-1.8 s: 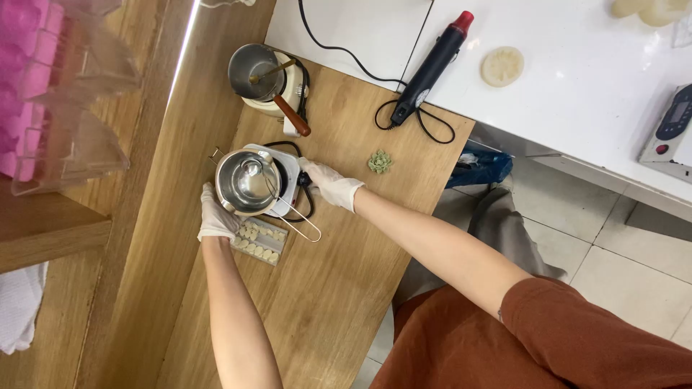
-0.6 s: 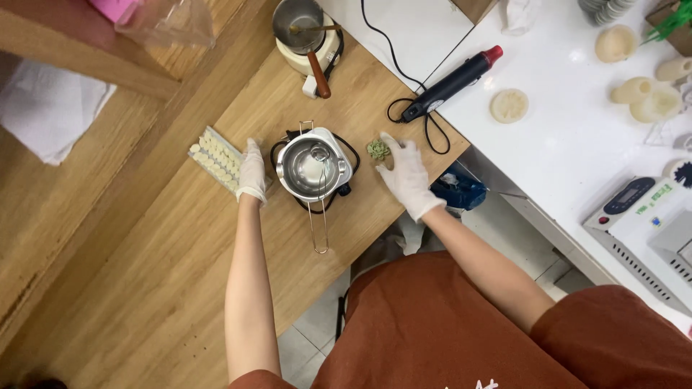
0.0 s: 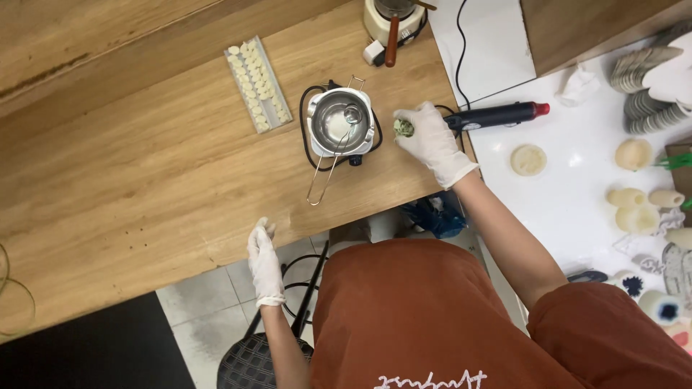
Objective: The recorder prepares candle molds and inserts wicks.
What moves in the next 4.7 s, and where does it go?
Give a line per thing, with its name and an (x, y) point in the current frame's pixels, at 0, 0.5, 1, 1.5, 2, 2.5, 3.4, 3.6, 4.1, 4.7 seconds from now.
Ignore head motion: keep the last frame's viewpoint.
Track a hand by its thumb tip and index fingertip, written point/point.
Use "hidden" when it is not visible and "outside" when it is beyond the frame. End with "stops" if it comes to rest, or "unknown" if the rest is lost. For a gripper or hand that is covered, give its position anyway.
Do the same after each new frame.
white electric hot plate: (342, 128) (342, 128) (342, 128) (342, 128) (342, 128) (342, 128) (354, 124) (352, 126) (365, 124) (386, 138)
green wax succulent: (403, 128) (350, 136) stops
black power cord with plug: hidden (315, 94) (331, 89) (373, 95) (398, 194) (399, 99) outside outside outside outside
left hand: (260, 230)/(263, 220) (272, 227)/(276, 217) (282, 227)/(286, 217) (281, 240)/(287, 231) (281, 241)/(287, 234) (241, 234)/(249, 227) (312, 103)/(325, 116) (312, 102)/(323, 114) (329, 86)/(340, 103) (410, 32)/(384, 54)
right hand: (397, 141)/(396, 116) (333, 125)/(331, 104) (377, 130)/(382, 109) (386, 150)/(395, 149) (353, 249)/(353, 246) (289, 106)/(282, 97) (631, 63)/(625, 65) (638, 41)/(630, 38) (681, 18)/(662, 22) outside

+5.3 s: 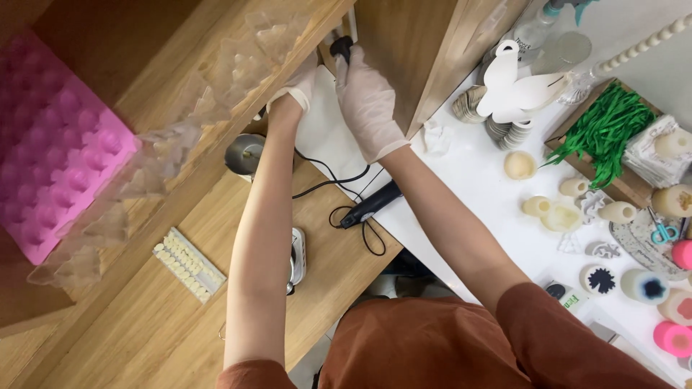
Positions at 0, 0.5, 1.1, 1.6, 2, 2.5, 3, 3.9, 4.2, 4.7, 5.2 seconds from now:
black power cord with plug: (343, 48) (334, 48) (320, 41) (320, 41) (320, 41) (320, 41) hidden hidden hidden hidden hidden
round silicone mold with dark blue wax: (643, 381) (643, 381) (643, 381) (643, 381) (643, 381) (643, 381) (643, 381) (643, 381) (643, 381) (663, 382) (659, 387)
left hand: (308, 50)/(306, 51) (330, 47)/(318, 44) (293, 84)/(294, 78) (433, 262)/(439, 247) (444, 311)/(448, 303) (516, 343)/(516, 334) (595, 385)/(581, 368) outside/(643, 360) (659, 374)/(643, 344) outside/(684, 354) outside
right hand: (341, 57)/(354, 53) (341, 55)/(352, 53) (477, 226)/(465, 219) (475, 281)/(474, 269) (446, 339)/(460, 310) outside/(502, 372) outside outside outside outside outside

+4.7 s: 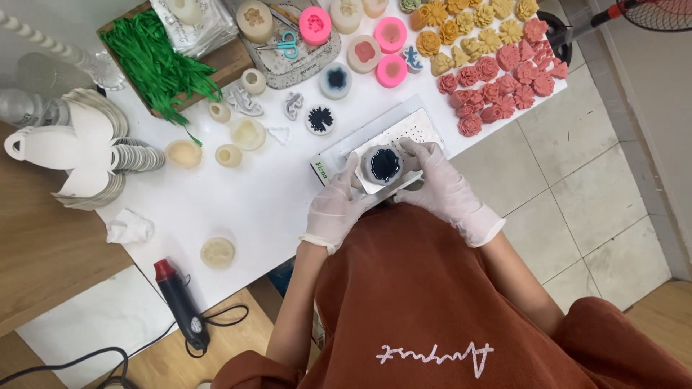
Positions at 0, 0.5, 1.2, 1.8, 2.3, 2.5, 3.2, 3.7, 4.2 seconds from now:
round silicone mold with dark blue wax: (383, 164) (386, 170) (382, 152) (377, 92) (371, 85) (369, 85) (368, 91) stops
left hand: (376, 199)/(352, 155) (385, 192)/(366, 143) (385, 165)/(364, 123) (380, 105)/(362, 60) (376, 96)/(356, 57) (377, 95)/(354, 57) (376, 94)/(357, 62) (369, 99)/(357, 64) (374, 97)/(359, 62)
right hand: (397, 199)/(403, 142) (382, 188)/(385, 145) (384, 163)/(386, 124) (379, 98)/(382, 57) (379, 87)/(373, 48) (383, 88)/(372, 46) (380, 90)/(370, 57) (386, 90)/(373, 58) (388, 85)/(374, 54)

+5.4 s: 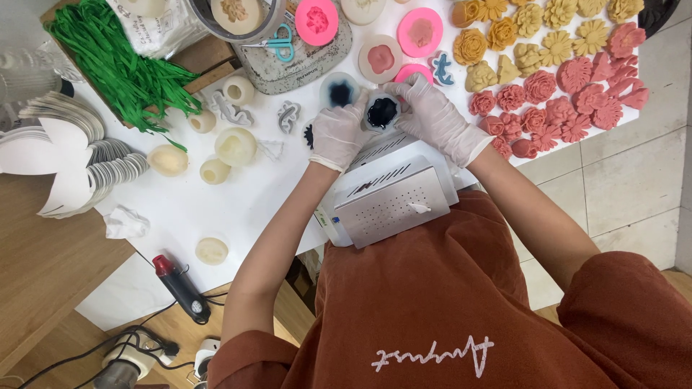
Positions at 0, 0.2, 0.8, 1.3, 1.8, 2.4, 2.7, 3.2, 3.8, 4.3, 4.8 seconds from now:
shallow round cream silicone mold: (212, 251) (212, 251) (212, 251) (212, 251) (212, 251) (212, 251) (212, 251) (212, 251) (227, 257) (260, 317) outside
left hand: (378, 125)/(365, 88) (379, 124)/(365, 87) (370, 120)/(361, 84) (360, 113)/(358, 85) (370, 137)/(359, 94) (280, 229)/(271, 216) (292, 288)/(291, 271) (267, 340)/(263, 320) (235, 305)/(205, 314) outside outside
right hand: (402, 122)/(386, 88) (403, 118)/(387, 86) (401, 116)/(387, 85) (400, 117)/(386, 84) (429, 128)/(421, 88) (420, 182)/(420, 154) (424, 192)/(417, 175) (359, 263)/(359, 236) (386, 319)/(370, 298) outside outside

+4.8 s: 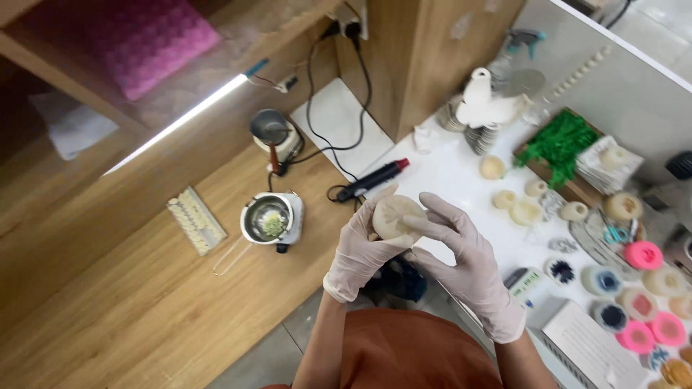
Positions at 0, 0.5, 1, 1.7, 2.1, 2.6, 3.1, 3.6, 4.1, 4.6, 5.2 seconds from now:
shallow round cream silicone mold: (398, 218) (294, 175) (358, 60) (325, 33) outside hidden hidden hidden hidden outside outside
round amber-cream silicone mold: (492, 168) (492, 168) (492, 168) (492, 168) (492, 168) (492, 168) (492, 168) (492, 168) (489, 164) (433, 138) hidden
left hand: (412, 242)/(395, 187) (260, 194)/(240, 151) (302, 186)/(291, 158) (332, 146)/(324, 114) (306, 160)/(300, 137) (284, 189)/(273, 165) (332, 187)/(332, 168) (454, 218)/(460, 215) (459, 214)/(462, 210) (405, 198)/(408, 196) (327, 217)/(332, 209)
right hand: (411, 258)/(410, 221) (282, 198)/(280, 171) (350, 80)/(357, 49) (328, 53)/(332, 24) outside outside (303, 13)/outside (553, 198)/(559, 189) (493, 167)/(498, 164) (447, 138)/(451, 137) outside

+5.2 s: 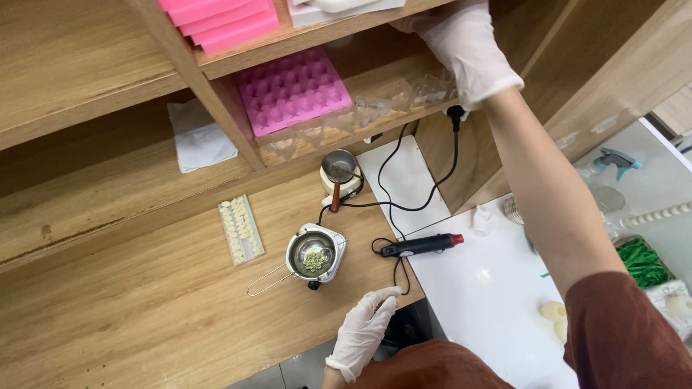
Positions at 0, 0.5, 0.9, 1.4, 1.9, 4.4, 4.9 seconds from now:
wide pale yellow silicone mold: (581, 338) (581, 338) (581, 338) (581, 338) (593, 334) outside outside
left hand: (393, 304)/(398, 295) (368, 306)/(372, 294) (456, 318)/(459, 311) (567, 377)/(562, 373) (508, 337)/(503, 333) unknown

